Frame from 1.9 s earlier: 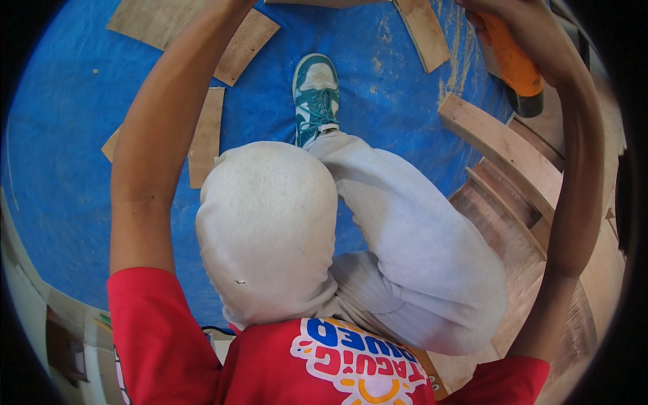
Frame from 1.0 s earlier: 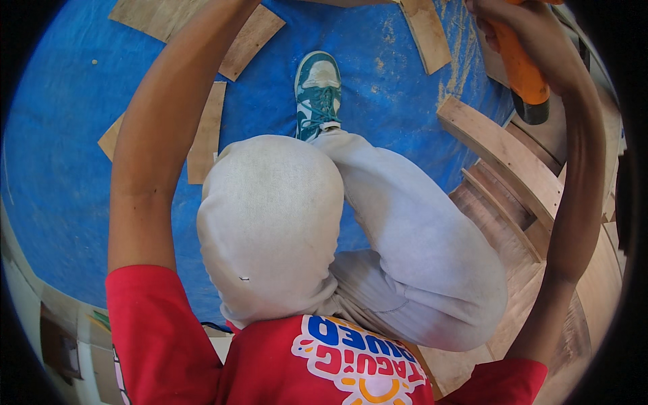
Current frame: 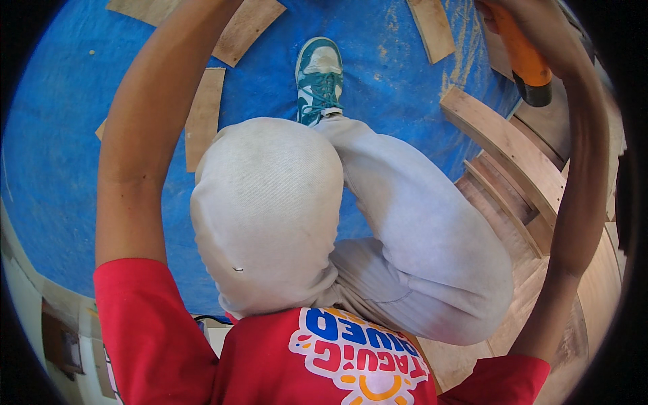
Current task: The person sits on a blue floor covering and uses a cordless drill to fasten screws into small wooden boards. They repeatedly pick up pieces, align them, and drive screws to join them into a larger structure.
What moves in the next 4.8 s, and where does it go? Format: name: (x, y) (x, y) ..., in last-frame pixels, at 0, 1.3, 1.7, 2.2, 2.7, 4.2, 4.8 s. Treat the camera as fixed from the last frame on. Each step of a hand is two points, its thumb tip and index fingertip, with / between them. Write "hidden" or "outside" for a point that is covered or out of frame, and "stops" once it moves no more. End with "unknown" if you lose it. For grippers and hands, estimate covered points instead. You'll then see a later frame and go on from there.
orange cordless drill: (521, 49) (509, 28) (501, 20) (495, 14) outside (575, 74) (479, 165)
right hand: outside outside outside outside outside (560, 106)/(569, 76) (478, 187)/(483, 168)

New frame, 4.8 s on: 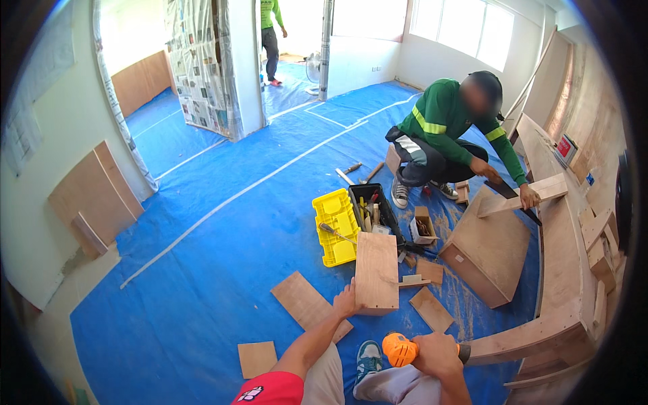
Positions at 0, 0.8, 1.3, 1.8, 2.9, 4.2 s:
orange cordless drill: (410, 350) (411, 353) (410, 353) (409, 356) (408, 356) (414, 373)
left hand: (365, 306)/(353, 282) (360, 306)/(352, 305) (359, 306)/(352, 305) (359, 305)/(352, 304) (359, 305)/(353, 305) (359, 294)/(353, 290)
right hand: (411, 356)/(416, 352) (414, 363)/(419, 356) (412, 366)/(419, 356) (411, 369)/(419, 357) (408, 370)/(418, 358) (425, 376)/(426, 365)

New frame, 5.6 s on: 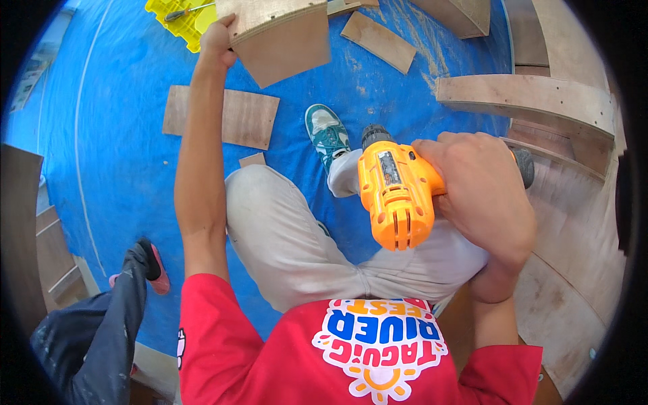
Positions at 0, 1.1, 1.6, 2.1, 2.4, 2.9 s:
orange cordless drill: (405, 188) (402, 183) (411, 183) (420, 181) (427, 173) (432, 151)
left hand: (233, 14)/(239, 14) (238, 14)/(247, 18) (278, 40)/(273, 41) (272, 34)/(264, 40) (209, 95)/(196, 101) (241, 194)/(203, 204)
right hand: (433, 184)/(430, 163) (432, 180)/(427, 160) (436, 183)/(426, 152) (432, 187)/(433, 148) (437, 211)/(431, 140) (435, 169)/(439, 126)

